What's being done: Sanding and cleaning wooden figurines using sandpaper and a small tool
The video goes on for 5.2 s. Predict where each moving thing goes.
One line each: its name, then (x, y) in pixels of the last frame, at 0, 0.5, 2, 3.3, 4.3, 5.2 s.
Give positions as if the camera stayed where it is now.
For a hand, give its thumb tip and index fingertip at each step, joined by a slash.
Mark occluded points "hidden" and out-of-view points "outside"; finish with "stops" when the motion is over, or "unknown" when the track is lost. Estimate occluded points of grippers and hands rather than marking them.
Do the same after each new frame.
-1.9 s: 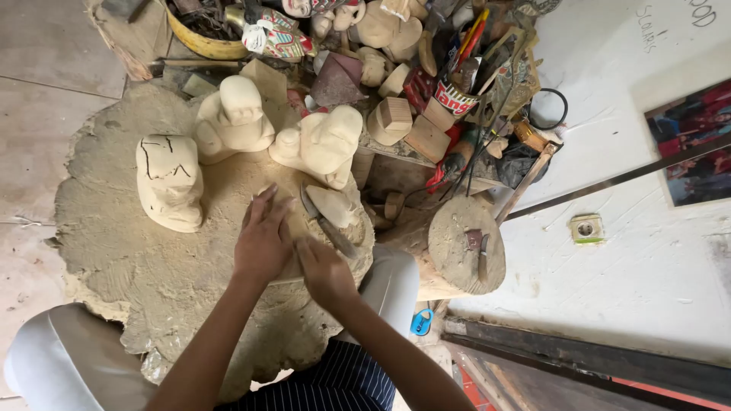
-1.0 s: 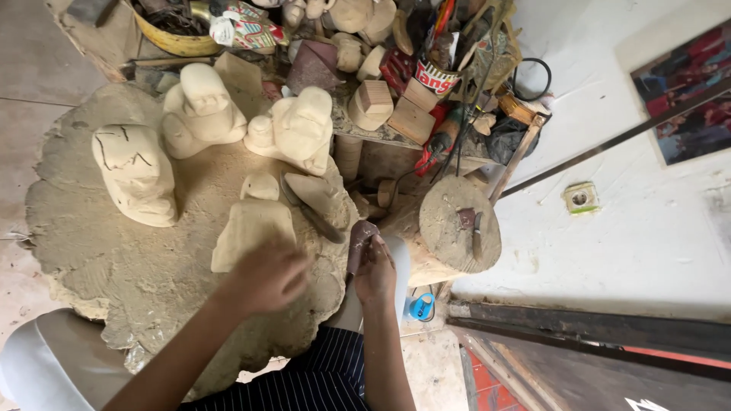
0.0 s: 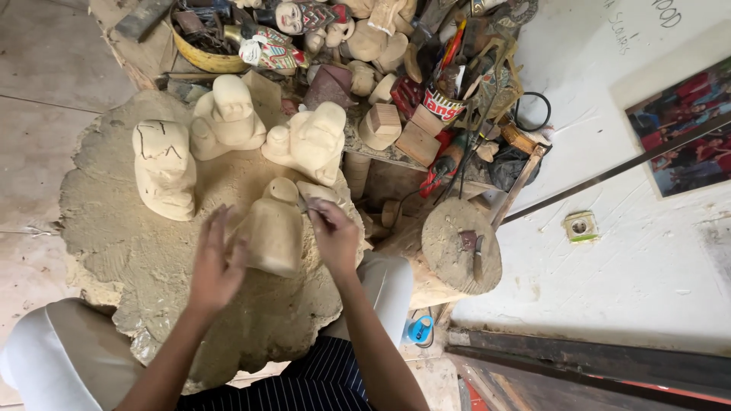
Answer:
dark maroon sandpaper piece: (306, 205) (270, 209) hidden (235, 229) hidden hidden
left hand: (243, 242)/(229, 206) (284, 277)/(214, 212) (288, 280)/(220, 230) (273, 282)/(216, 240) (292, 280)/(218, 233) (286, 278)/(217, 232)
right hand: (310, 209)/(312, 201) (265, 218)/(263, 202) (242, 230)/(229, 217) (231, 248)/(229, 242) (258, 216)/(256, 207) (262, 218)/(260, 206)

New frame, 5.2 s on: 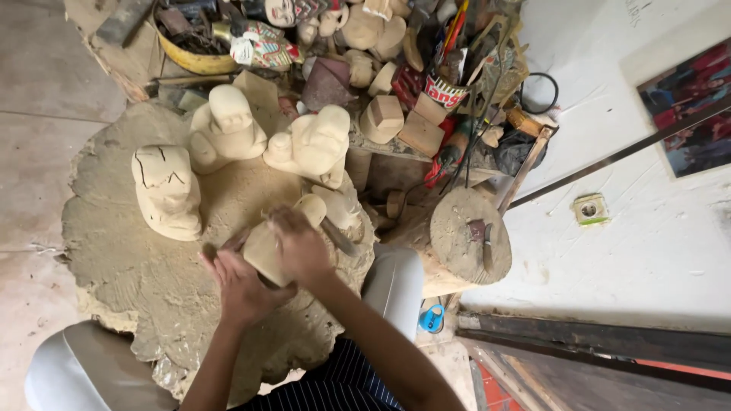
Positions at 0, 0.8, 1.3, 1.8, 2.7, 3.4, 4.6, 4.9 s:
pale carved wooden figurine: (278, 242) (286, 238) (284, 243) (275, 246) (285, 247) (289, 238) stops
dark maroon sandpaper piece: hidden (299, 214) (343, 248) (348, 270) (354, 283) (307, 222) (313, 224) (298, 206)
left hand: (299, 288)/(226, 245) (310, 290)/(230, 247) (302, 290)/(238, 241) (328, 239)/(298, 196) (292, 263)/(296, 208) (270, 218)/(290, 216) stops
right hand: (271, 233)/(269, 221) (303, 224)/(294, 218) (342, 253)/(336, 251) (363, 255)/(353, 251) (366, 266)/(354, 265) (311, 236)/(304, 208) (312, 240)/(308, 219) (308, 205)/(295, 211)

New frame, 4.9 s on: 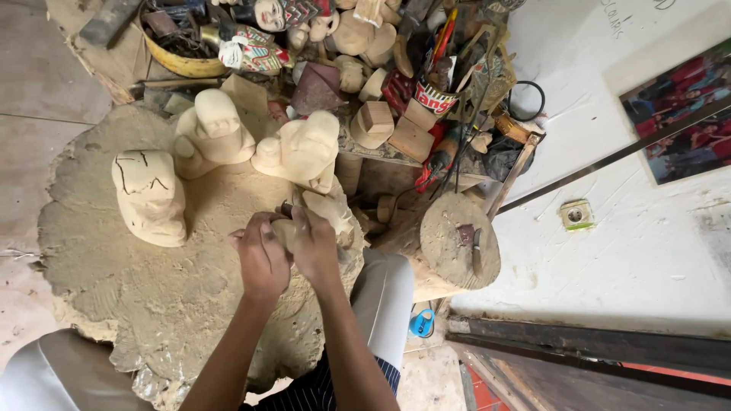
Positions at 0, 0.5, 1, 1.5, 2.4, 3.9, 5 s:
pale carved wooden figurine: (283, 242) (287, 241) (287, 242) (286, 244) (288, 244) (256, 255) (262, 263)
dark maroon sandpaper piece: (288, 211) (293, 210) (306, 234) (304, 237) (304, 217) (308, 280) (327, 279)
left hand: (263, 225)/(282, 221) (265, 225)/(284, 216) (269, 227)/(287, 222) (267, 229)/(283, 222) (266, 228)/(288, 224) (273, 214)/(285, 226) (269, 207)/(278, 197)
right hand: (299, 210)/(285, 216) (305, 207)/(288, 204) (311, 240)/(310, 217) (308, 254)/(307, 228) (310, 224)/(300, 247) (318, 260)/(309, 268) (339, 262)/(327, 262)

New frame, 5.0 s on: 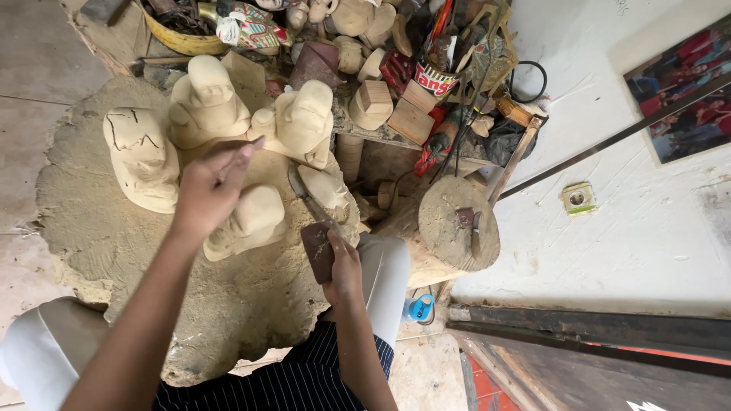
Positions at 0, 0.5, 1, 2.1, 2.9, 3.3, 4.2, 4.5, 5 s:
pale carved wooden figurine: (249, 223) (242, 218) (250, 212) (250, 208) (256, 209) (259, 210) (260, 215) (254, 214) (246, 218)
dark maroon sandpaper piece: (319, 250) (262, 195) (275, 184) (283, 189) (282, 197) (289, 196) (319, 215) (316, 229) (327, 239)
left hand: (255, 166)/(266, 159) (245, 200)/(253, 188) (245, 205)/(255, 191) (245, 204)/(258, 182) (253, 203)/(262, 185) (251, 202)/(261, 185) (252, 189)/(273, 182) (287, 207)/(275, 197) (283, 208)/(296, 205)
right hand: (331, 234)/(320, 234) (269, 206)/(260, 186) (279, 193)/(273, 173) (285, 196)/(276, 181) (289, 209)/(283, 185) (295, 209)/(288, 191) (331, 199)/(321, 199) (330, 215)/(319, 212) (338, 221)/(329, 219)

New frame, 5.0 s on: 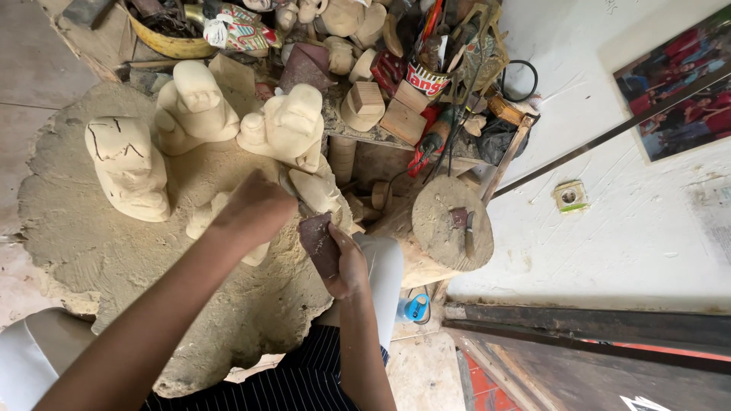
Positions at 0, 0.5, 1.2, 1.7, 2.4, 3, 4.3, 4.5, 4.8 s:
pale carved wooden figurine: (236, 226) (241, 228) (241, 228) (248, 225) (268, 224) (271, 214) (281, 216) stops
dark maroon sandpaper piece: (320, 244) (328, 247) (331, 249) (326, 251) (290, 211) (280, 184) (308, 204) (305, 195) (320, 251)
left hand: (274, 215)/(287, 211) (270, 201)/(287, 167) (220, 113)/(249, 148) (276, 229)/(241, 184) (271, 205)/(277, 194) (270, 199)/(282, 204) (277, 202)/(287, 201) stops
right hand: (331, 226)/(322, 224) (338, 229)/(329, 230) (341, 232)/(334, 232) (334, 230)/(328, 235) (298, 208)/(289, 188) (289, 175)/(271, 186) (315, 194)/(304, 179) (314, 191)/(303, 183) (340, 242)/(324, 240)

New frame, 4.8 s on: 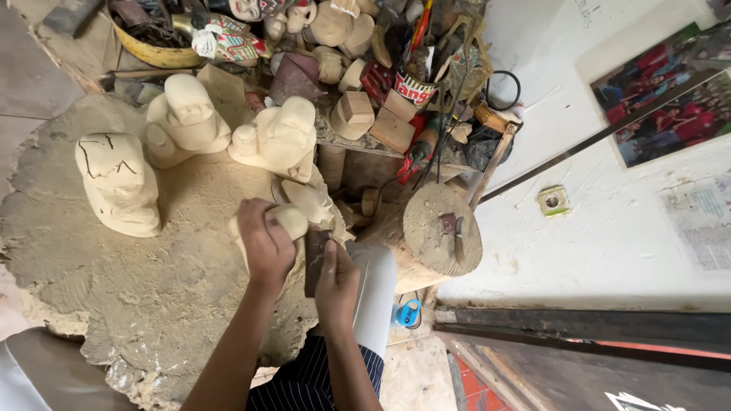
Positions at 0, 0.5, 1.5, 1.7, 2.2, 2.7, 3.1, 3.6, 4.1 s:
pale carved wooden figurine: (276, 231) (260, 250) (265, 231) (265, 231) stops
dark maroon sandpaper piece: (316, 260) (289, 252) (297, 223) (297, 221) (294, 217) (294, 219) (291, 211) stops
left hand: (270, 215)/(281, 211) (225, 220)/(235, 220) (266, 215)/(275, 210) stops
right hand: (336, 251)/(319, 249) (292, 211)/(277, 208) (302, 230)/(296, 211) (306, 234)/(298, 210) (305, 230)/(293, 207) (306, 238)/(290, 205) (301, 217)/(281, 202) stops

